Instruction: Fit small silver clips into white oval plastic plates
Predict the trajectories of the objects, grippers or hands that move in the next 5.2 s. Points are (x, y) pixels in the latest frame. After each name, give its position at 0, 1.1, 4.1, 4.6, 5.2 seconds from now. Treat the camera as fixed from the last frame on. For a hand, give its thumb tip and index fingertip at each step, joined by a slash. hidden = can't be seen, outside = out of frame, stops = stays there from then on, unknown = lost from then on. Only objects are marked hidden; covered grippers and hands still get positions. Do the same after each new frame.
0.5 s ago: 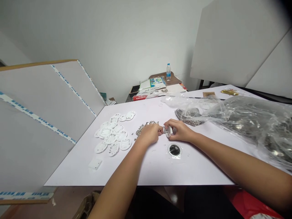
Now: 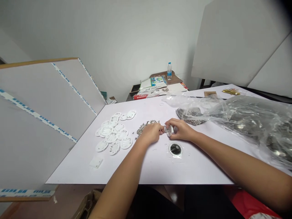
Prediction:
thin metal pick tool: (164, 129) (163, 121) (166, 128) (136, 119) hidden
left hand: (161, 132)/(163, 135) (166, 124)/(163, 124) (166, 129)/(166, 130) (137, 124)/(135, 123) (128, 132)/(124, 129)
right hand: (172, 135)/(168, 130) (170, 120)/(170, 125) unknown

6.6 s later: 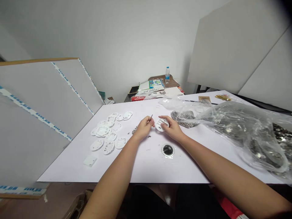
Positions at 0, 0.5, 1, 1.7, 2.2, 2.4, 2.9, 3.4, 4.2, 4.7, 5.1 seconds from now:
thin metal pick tool: (151, 118) (152, 119) (154, 119) (155, 121) (155, 120) (154, 119) (153, 119) (153, 124) (158, 128) stops
left hand: (154, 120)/(153, 123) (155, 122)/(157, 122) (154, 123)/(157, 122) (156, 124)/(156, 123) (157, 124)/(155, 124) (158, 123)/(156, 122) (158, 123)/(155, 124) (159, 126)/(157, 124) (155, 129)/(160, 128) stops
right hand: (163, 124)/(159, 118) (162, 125)/(160, 120) (162, 124)/(161, 119) (161, 125)/(159, 122) (160, 126)/(158, 124) (161, 124)/(159, 122) (160, 127)/(158, 121) (158, 134)/(159, 120) (162, 134)/(159, 125) stops

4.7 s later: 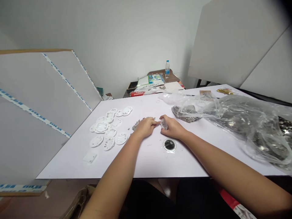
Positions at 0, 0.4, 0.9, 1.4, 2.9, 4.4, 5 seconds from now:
white oval plastic plate: (164, 124) (164, 124) (164, 124) (164, 124) (166, 117) (164, 116) (165, 115)
thin metal pick tool: (159, 123) (159, 124) (159, 123) (159, 123) (157, 119) (156, 119) (152, 117)
left hand: (157, 125)/(161, 123) (157, 125)/(161, 124) (156, 125)/(161, 123) (156, 124)/(161, 123) (159, 122)/(162, 117) (161, 120)/(159, 119) (146, 129)/(145, 127)
right hand: (163, 129)/(160, 120) (163, 129)/(160, 120) (163, 129)/(161, 120) (163, 129)/(160, 120) (163, 116)/(163, 116) (166, 111)/(163, 118) (165, 117)/(166, 113)

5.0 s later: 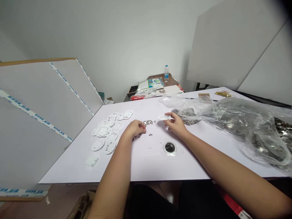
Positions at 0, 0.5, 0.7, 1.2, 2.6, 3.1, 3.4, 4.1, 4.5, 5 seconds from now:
white oval plastic plate: (165, 118) (164, 118) (162, 119) (160, 122) (160, 123) (159, 123) (159, 123) (159, 127) stops
thin metal pick tool: (152, 120) (149, 118) (148, 117) (153, 117) (154, 120) (154, 120) (154, 121) (146, 121) (146, 121) (148, 122)
left hand: (146, 133)/(145, 130) (145, 132)/(145, 131) (149, 122)/(148, 122) (154, 120)/(154, 120) (155, 123)/(155, 121) (156, 123)/(155, 123) (156, 123)/(156, 123) (155, 129)/(151, 129) (154, 130)/(150, 129) (157, 129)/(151, 129)
right hand: (164, 120)/(165, 116) (164, 121)/(165, 116) (163, 124)/(163, 117) (163, 127)/(160, 118) (163, 127)/(158, 120) (163, 127)/(159, 121) (163, 127)/(159, 121) (163, 131)/(159, 124) stops

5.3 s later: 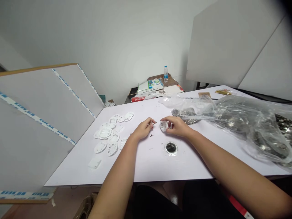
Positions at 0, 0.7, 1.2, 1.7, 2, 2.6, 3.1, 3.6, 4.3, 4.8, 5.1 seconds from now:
thin metal pick tool: (154, 123) (159, 128) (159, 129) (160, 129) (160, 129) (160, 129) (160, 128) (160, 129) (157, 119) stops
left hand: (154, 125)/(155, 124) (156, 130)/(159, 131) (155, 131)/(159, 132) (156, 131)/(159, 132) (156, 131)/(159, 131) (155, 130)/(156, 134) (154, 131)/(156, 134) (157, 129)/(159, 130) (160, 121)/(159, 122) stops
right hand: (168, 130)/(161, 122) (167, 132)/(159, 124) (165, 134)/(162, 127) (164, 134)/(162, 126) (164, 134)/(163, 127) (164, 134)/(163, 127) (165, 134)/(162, 128) (163, 132)/(164, 125) (166, 116)/(163, 125) (165, 119)/(164, 118) (163, 122)/(163, 118)

